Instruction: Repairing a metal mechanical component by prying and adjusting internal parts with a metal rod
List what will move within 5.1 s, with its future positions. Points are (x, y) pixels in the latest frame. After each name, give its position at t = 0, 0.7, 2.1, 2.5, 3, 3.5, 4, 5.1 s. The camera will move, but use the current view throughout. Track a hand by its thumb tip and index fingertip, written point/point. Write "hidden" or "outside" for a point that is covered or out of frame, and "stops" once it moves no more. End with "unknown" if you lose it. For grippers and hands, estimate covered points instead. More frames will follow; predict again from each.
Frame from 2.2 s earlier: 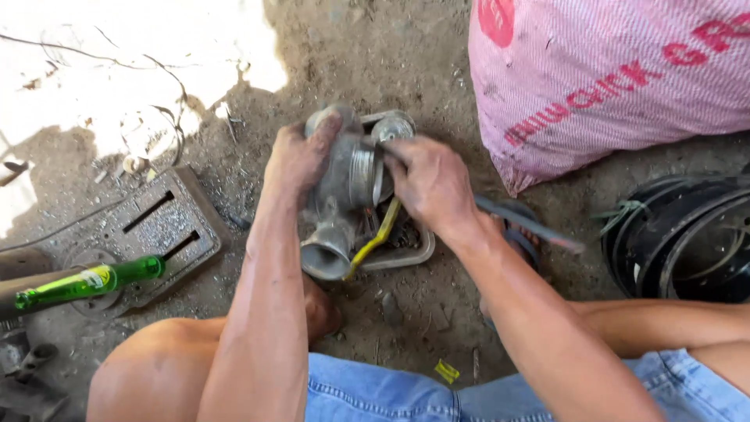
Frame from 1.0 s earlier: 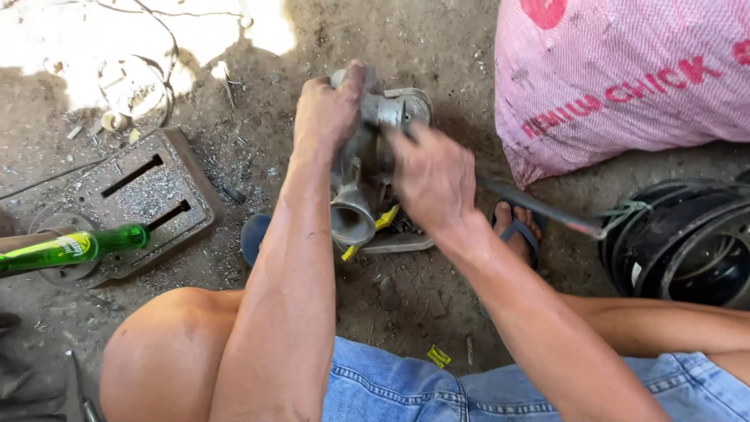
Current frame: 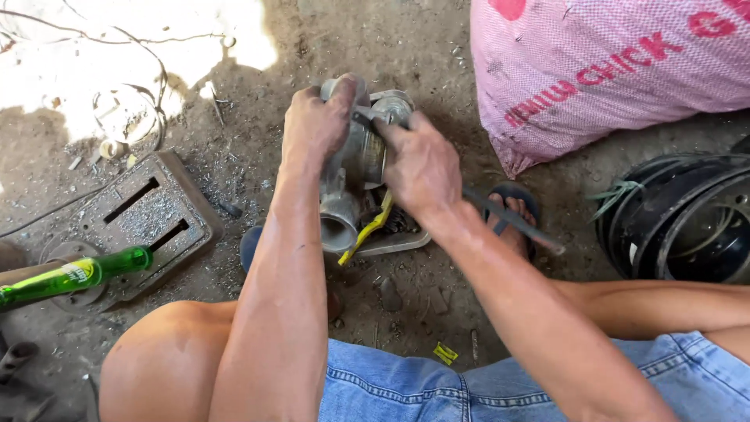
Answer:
long thin hacksaw blade: (458, 188) (470, 197) (472, 199) (470, 192) (464, 183) (469, 193) (465, 197) (474, 192)
left hand: (348, 77)/(342, 106) (336, 70)/(337, 106) (339, 74)/(332, 101) (337, 72)/(333, 103) (337, 73)/(340, 107) (335, 75)/(333, 105) (323, 69)/(314, 101) (334, 84)/(338, 112)
right hand: (413, 161)/(378, 117) (384, 177)/(354, 149) (395, 181)/(363, 158) (395, 172)/(361, 151) (375, 145)/(379, 126) (359, 164)/(364, 137) (371, 172)/(351, 147) (376, 162)/(362, 142)

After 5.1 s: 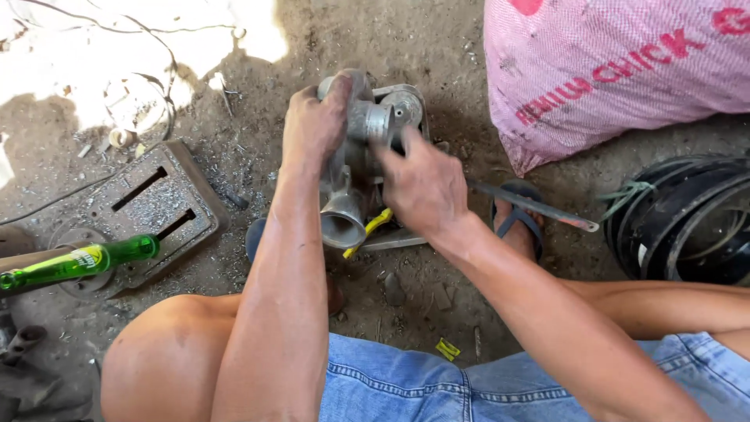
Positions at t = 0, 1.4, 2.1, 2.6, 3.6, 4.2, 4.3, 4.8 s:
long thin hacksaw blade: (482, 188) (473, 203) (475, 185) (475, 197) (479, 187) (479, 179) (482, 187) (482, 184)
left hand: (344, 75)/(346, 103) (335, 86)/(327, 109) (335, 86)/(327, 109) (334, 86)/(323, 107) (336, 78)/(327, 101) stops
right hand: (384, 155)/(370, 134) (376, 183)/(358, 174) (382, 159)/(366, 151) (377, 176)/(358, 173) (382, 168)/(364, 163) (392, 156)/(368, 152) (388, 175)/(367, 171) (377, 164)/(365, 159)

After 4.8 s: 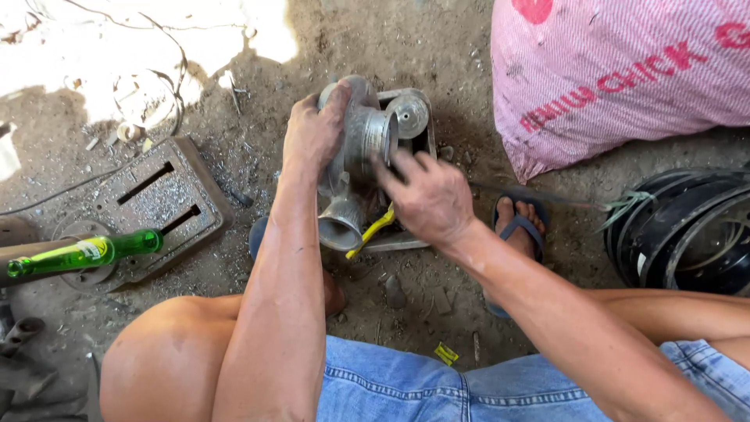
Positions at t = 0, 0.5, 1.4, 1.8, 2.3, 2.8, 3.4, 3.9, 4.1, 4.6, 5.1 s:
gray metal turbocharger housing: (352, 150) (350, 149) (349, 154) (354, 170) (355, 178) (361, 179) (356, 177) (362, 179) (358, 178) (357, 175) (352, 175)
long thin hacksaw blade: (487, 188) (486, 185) (482, 211) (491, 189) (496, 184) (494, 192) (491, 188) (487, 222) (477, 197) (485, 205) (481, 188)
left hand: (348, 83)/(337, 103) (343, 78)/(332, 95) (340, 94)/(333, 119) (331, 120)/(330, 145) (328, 137)/(335, 158) (345, 141)/(346, 168) (338, 138)/(342, 163) (346, 138)/(349, 163) (340, 137)/(346, 161) (335, 133)/(344, 159) (328, 130)/(338, 159)
right hand: (385, 165)/(373, 160) (372, 156)/(368, 136) (384, 176)/(370, 172) (403, 151)/(392, 170) (396, 174)/(390, 189) (400, 178)/(392, 185) (394, 175)/(395, 172) (404, 195)/(393, 199) (396, 177)/(394, 183) (395, 193)/(388, 196) (391, 176)/(389, 185)

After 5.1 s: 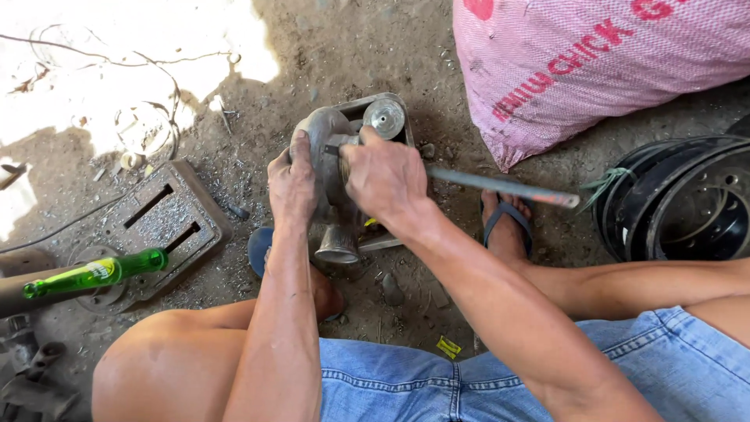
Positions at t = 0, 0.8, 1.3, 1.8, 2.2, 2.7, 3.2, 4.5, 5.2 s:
gray metal turbocharger housing: (330, 176) (328, 173) (331, 173) (336, 171) (333, 171) (333, 171) (328, 166) (322, 149) (336, 156)
long thin hacksaw blade: (451, 176) (450, 211) (459, 200) (459, 165) (453, 181) (457, 191) (447, 191) (517, 176) (466, 163)
left hand: (301, 135)/(317, 162) (300, 128)/(315, 158) (310, 127)/(323, 156) (312, 127)/(323, 154) (311, 125)/(323, 148) (313, 125)/(322, 150) (308, 115)/(321, 141) (311, 116)/(303, 148) (322, 121)/(324, 150)
right hand: (365, 173)/(364, 182) (359, 188)/(348, 189) (363, 181)/(355, 184) (372, 153)/(365, 159) (372, 155)/(354, 159) (367, 162)/(355, 170) (353, 161)/(345, 162) (441, 120)/(440, 113) (372, 128)/(358, 129)

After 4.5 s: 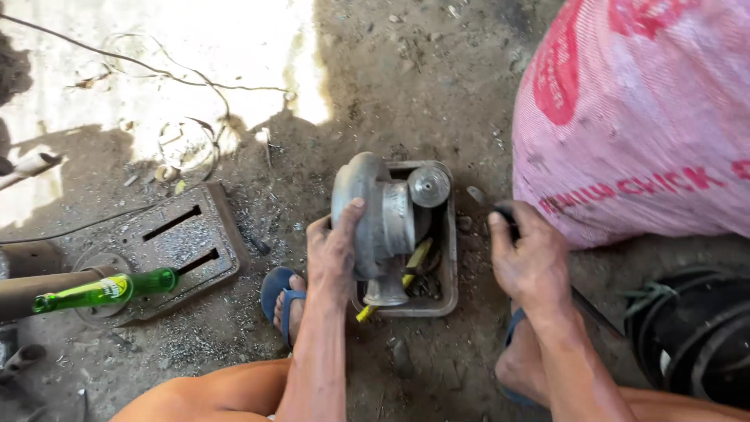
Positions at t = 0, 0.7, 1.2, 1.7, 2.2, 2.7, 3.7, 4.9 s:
gray metal turbocharger housing: (373, 220) (385, 228) (386, 227) (386, 226) (389, 225) (386, 223) (386, 218) (383, 217)
long thin hacksaw blade: (568, 287) (515, 261) (514, 279) (515, 269) (511, 276) (507, 290) (506, 281) (500, 293)
left hand: (374, 192)/(351, 211) (382, 196)/(372, 218) (385, 197)/(374, 218) (385, 189)/(373, 208) (395, 187)/(379, 203) (388, 181)/(373, 199) (378, 175)/(365, 192) (384, 173)/(373, 195)
right hand: (496, 213)/(494, 204) (427, 208)/(409, 203) (431, 233)/(403, 230) (434, 225)/(412, 224) (427, 237)/(413, 227) (417, 244)/(394, 230) (418, 239)/(399, 227) (404, 249)/(390, 242)

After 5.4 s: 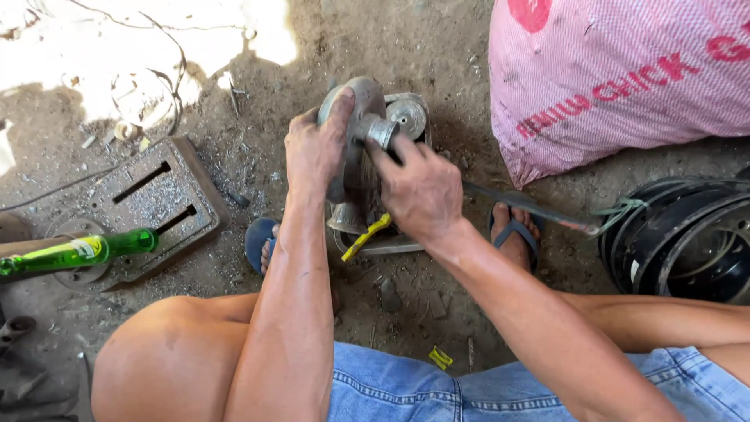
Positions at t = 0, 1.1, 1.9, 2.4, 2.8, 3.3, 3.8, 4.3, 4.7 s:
gray metal turbocharger housing: (357, 147) (356, 166) (355, 166) (353, 164) (353, 160) (361, 160) (355, 161) stops
long thin hacksaw blade: (479, 190) (487, 194) (495, 205) (485, 199) (480, 215) (483, 190) (482, 202) (469, 214) (471, 219)
left hand: (354, 93)/(346, 120) (349, 141)/(343, 169) (345, 143)/(337, 170) (339, 132)/(338, 161) (343, 127)/(338, 155) (357, 125)/(348, 155) (347, 127)/(341, 155) (334, 117)/(335, 142) (334, 117)/(334, 142)
right hand: (381, 153)/(373, 150) (389, 164)/(382, 164) (393, 181)/(386, 191) (395, 165)/(384, 172) (387, 189)/(366, 176) (405, 155)/(387, 140) (391, 175)/(369, 170) (381, 179)/(358, 167) (373, 193)/(355, 183)

